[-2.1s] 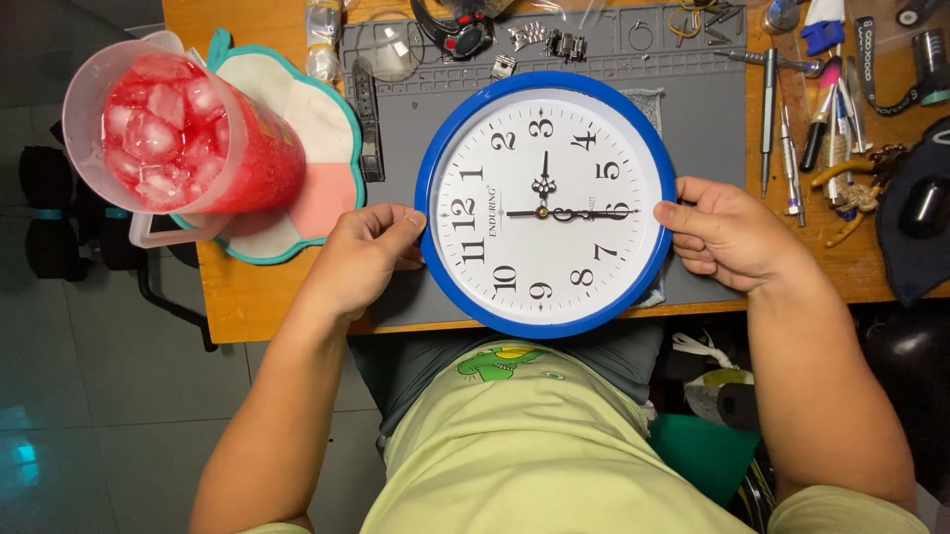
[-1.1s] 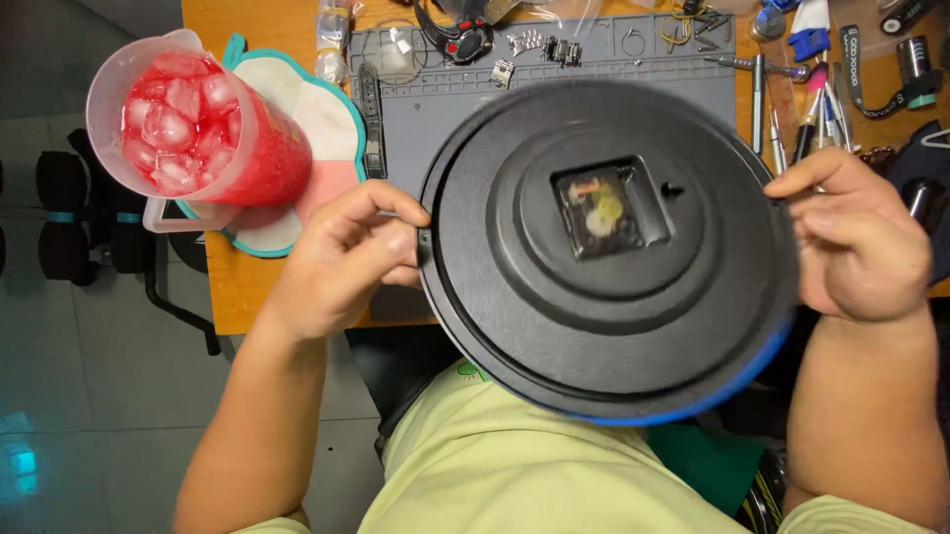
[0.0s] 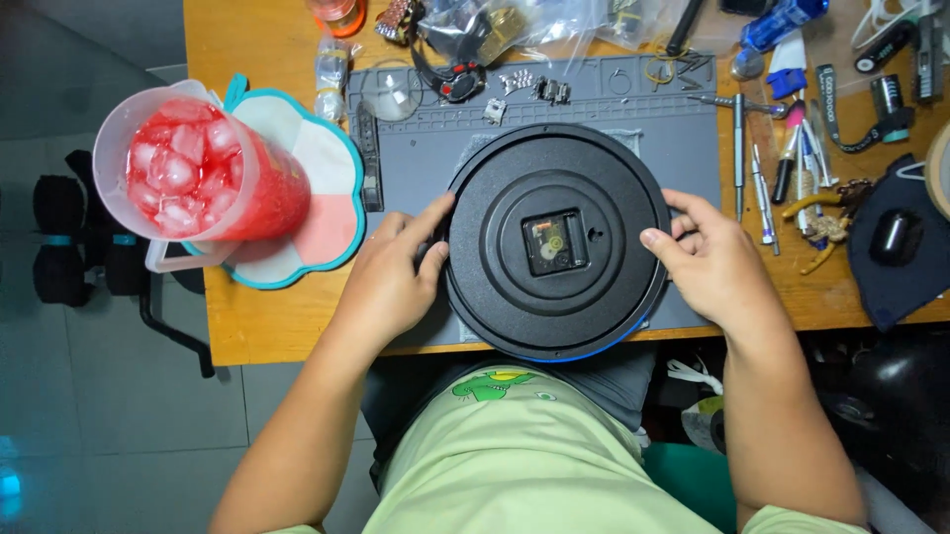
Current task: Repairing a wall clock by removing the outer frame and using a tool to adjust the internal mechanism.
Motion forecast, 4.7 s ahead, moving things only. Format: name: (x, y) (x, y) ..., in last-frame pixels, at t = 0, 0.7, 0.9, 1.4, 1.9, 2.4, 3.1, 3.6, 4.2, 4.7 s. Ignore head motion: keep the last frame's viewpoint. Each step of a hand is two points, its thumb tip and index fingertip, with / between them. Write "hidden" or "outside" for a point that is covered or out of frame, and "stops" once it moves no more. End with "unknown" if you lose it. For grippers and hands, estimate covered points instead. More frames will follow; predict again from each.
dark gray precision screwdriver: (739, 154) (739, 154) (741, 151) (796, 58) (701, 60) (702, 77) (678, 121) (764, 95) (697, 117) (668, 60)
left hand: (443, 249)/(445, 196) (606, 245)/(626, 230) (607, 246)/(619, 232) (614, 243)/(607, 228) (606, 211)/(604, 215) (541, 94)/(569, 91) (563, 122)/(571, 130) (567, 116)/(579, 103) (571, 135)/(579, 144) (602, 225)/(573, 210)
right hand: (652, 235)/(666, 193) (770, 193)/(771, 178) (738, 163)/(757, 140) (741, 61)/(747, 56) (682, 59)/(693, 53) (684, 71)/(697, 64) (665, 127)/(675, 113) (738, 99)/(758, 89) (668, 123)/(683, 109) (632, 65)/(657, 58)

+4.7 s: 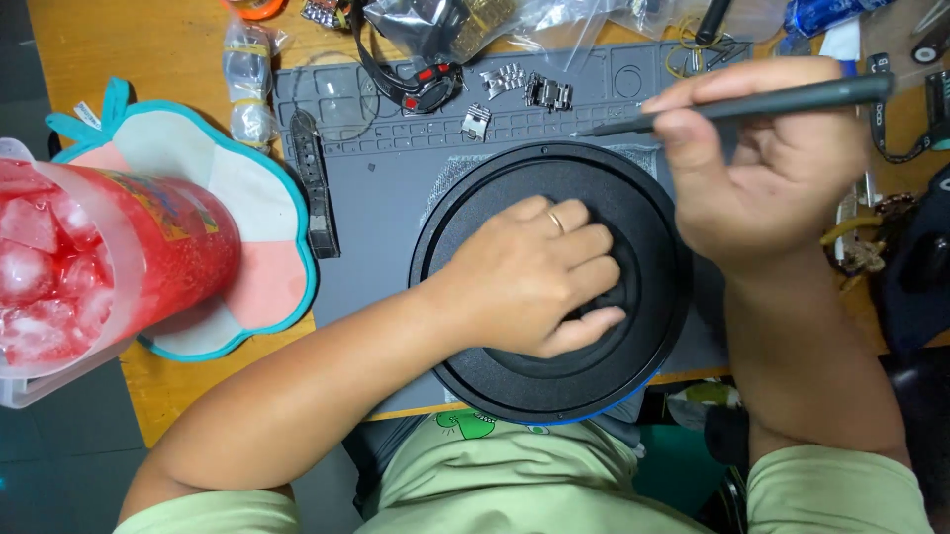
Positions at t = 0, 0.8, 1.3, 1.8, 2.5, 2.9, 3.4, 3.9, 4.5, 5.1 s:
dark gray precision screwdriver: (738, 108) (614, 124) (608, 127) (614, 130) (606, 111) (605, 120) (614, 125) (608, 120) (751, 109) (851, 284)
right hand: (680, 109)/(713, 94) (567, 140)/(588, 107) (546, 139)/(585, 124) (542, 143)/(605, 135) (583, 121)/(586, 96) (589, 122)/(594, 97) (580, 130)/(613, 110) (591, 122)/(590, 101) (724, 116)/(732, 73) (864, 290)/(863, 265)

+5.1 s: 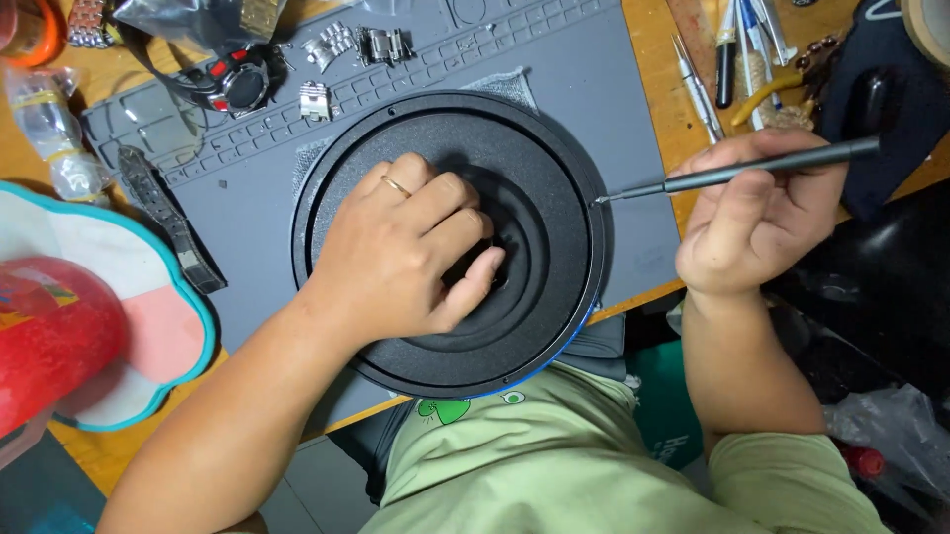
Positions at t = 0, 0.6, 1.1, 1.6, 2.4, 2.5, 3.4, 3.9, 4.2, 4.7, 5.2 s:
dark gray precision screwdriver: (742, 172) (713, 184) (666, 220) (668, 205) (667, 215) (665, 213) (591, 14) (476, 441) (443, 442) (411, 491) (387, 456)
left hand: (502, 249)/(473, 237) (498, 250)/(472, 236) (498, 254)/(472, 240) (493, 258)/(469, 245) (491, 259)/(463, 247) (491, 258)/(463, 247) (498, 265)/(470, 243) (355, 352)/(400, 340) (293, 366)/(318, 340) (264, 407)/(297, 428) (301, 370)/(337, 368)
right hand: (756, 175)/(759, 145) (713, 189)/(725, 159) (614, 227)/(674, 199) (652, 210)/(679, 166) (617, 210)/(655, 203) (615, 212)/(657, 203) (571, 11)/outside (462, 459)/(473, 422) (430, 456)/(445, 428) (405, 518)/(427, 474) (377, 470)/(394, 436)

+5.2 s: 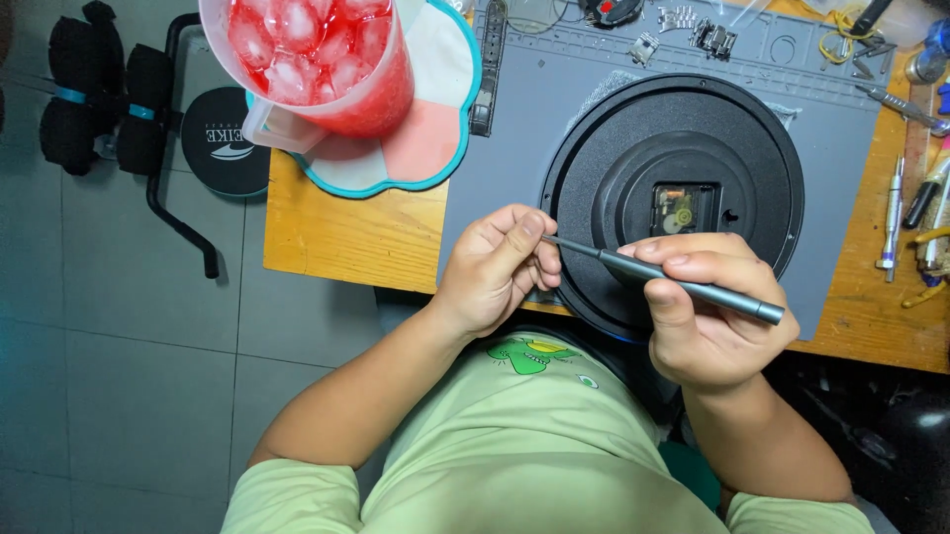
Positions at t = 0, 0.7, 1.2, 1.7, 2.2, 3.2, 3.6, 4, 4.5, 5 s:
dark gray precision screwdriver: (665, 277) (676, 273) (635, 203) (589, 190) (579, 181) (574, 177) (580, 183) (584, 181) (598, 179) (597, 170)
left hand: (533, 217)/(549, 235) (550, 224)/(554, 247) (561, 273)/(554, 289) (547, 246)/(548, 231) (547, 243)/(547, 231) (548, 246)/(548, 231) (547, 247)/(546, 224) (549, 247)/(547, 206) (554, 248)/(548, 205) (558, 244)/(547, 209)
right hand: (658, 281)/(673, 267) (665, 276)/(685, 263) (609, 200)/(632, 193) (561, 187)/(580, 180) (550, 193)/(569, 164) (550, 183)/(560, 171) (548, 194)/(570, 171) (549, 195)/(575, 172) (559, 185)/(599, 180) (565, 174)/(595, 172)

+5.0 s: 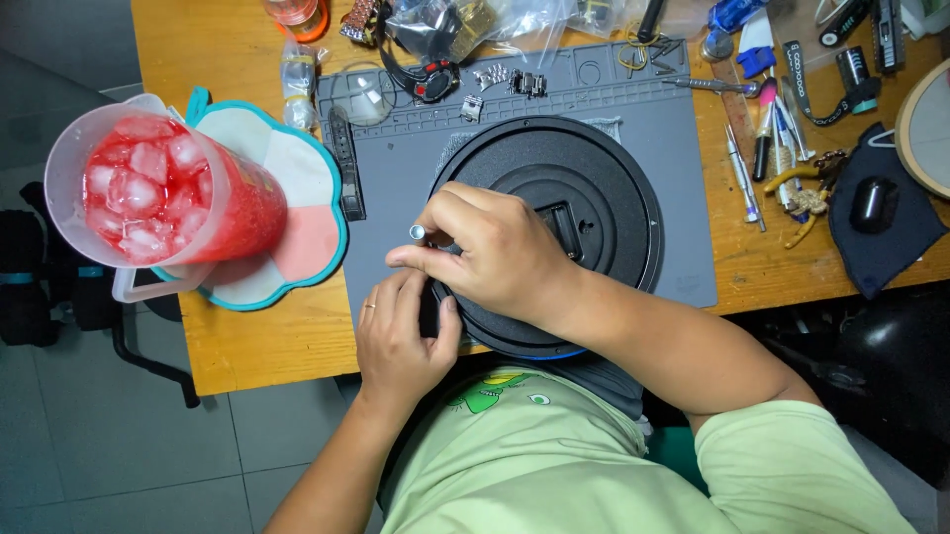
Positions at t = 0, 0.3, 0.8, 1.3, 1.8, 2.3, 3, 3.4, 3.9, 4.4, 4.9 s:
dark gray precision screwdriver: (427, 236) (425, 238) (430, 234) (430, 239) (425, 241) (433, 240) (737, 223) (731, 219) (717, 218) (770, 169) (734, 204)
left hand: (448, 297)/(427, 270) (449, 296)/(427, 272) (422, 299)/(420, 276) (419, 297)/(423, 276) (424, 297)/(428, 279) (426, 298)/(430, 280) (442, 296)/(433, 259) stops
right hand: (401, 247)/(427, 237) (397, 250)/(427, 239) (397, 250)/(433, 238) (396, 251)/(432, 242) (408, 255)/(412, 244) (418, 252)/(413, 244) (724, 217)/(724, 207) (723, 214)/(721, 208) (699, 216)/(717, 206) (743, 162)/(764, 160) (726, 201)/(726, 195)

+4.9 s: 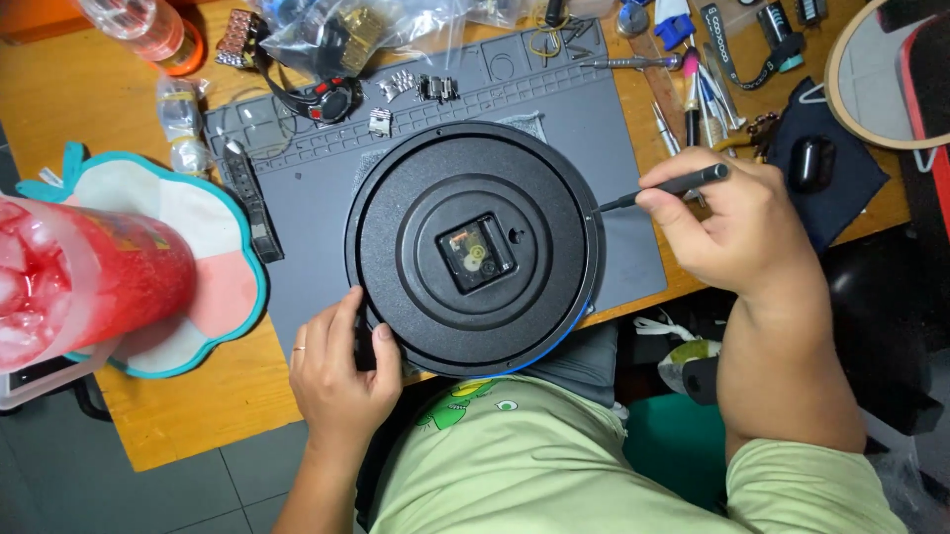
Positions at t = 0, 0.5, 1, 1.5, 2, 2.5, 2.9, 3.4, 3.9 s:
blue-rimmed wall clock: (475, 249) (475, 249) (475, 249) (475, 249) (475, 249) (475, 249) (479, 258) (462, 253) (487, 278)
dark gray precision screwdriver: (662, 188) (658, 204) (647, 206) (649, 207) (657, 68) (637, 28) outside stops
left hand: (377, 328)/(360, 294) (377, 329)/(358, 293) (375, 328)/(357, 293) (376, 329)/(357, 293) (376, 328)/(359, 294) (374, 331)/(356, 297) (366, 316)/(343, 281) (309, 331)/(296, 290) (357, 325)/(357, 307)
right hand: (650, 190)/(650, 183) (645, 206)/(650, 194) (622, 211)/(643, 196) (615, 213)/(646, 203) (649, 55)/(659, 52) (602, 8)/outside (588, 214)/(593, 193) (617, 259)/(649, 202) (612, 256)/(624, 252)

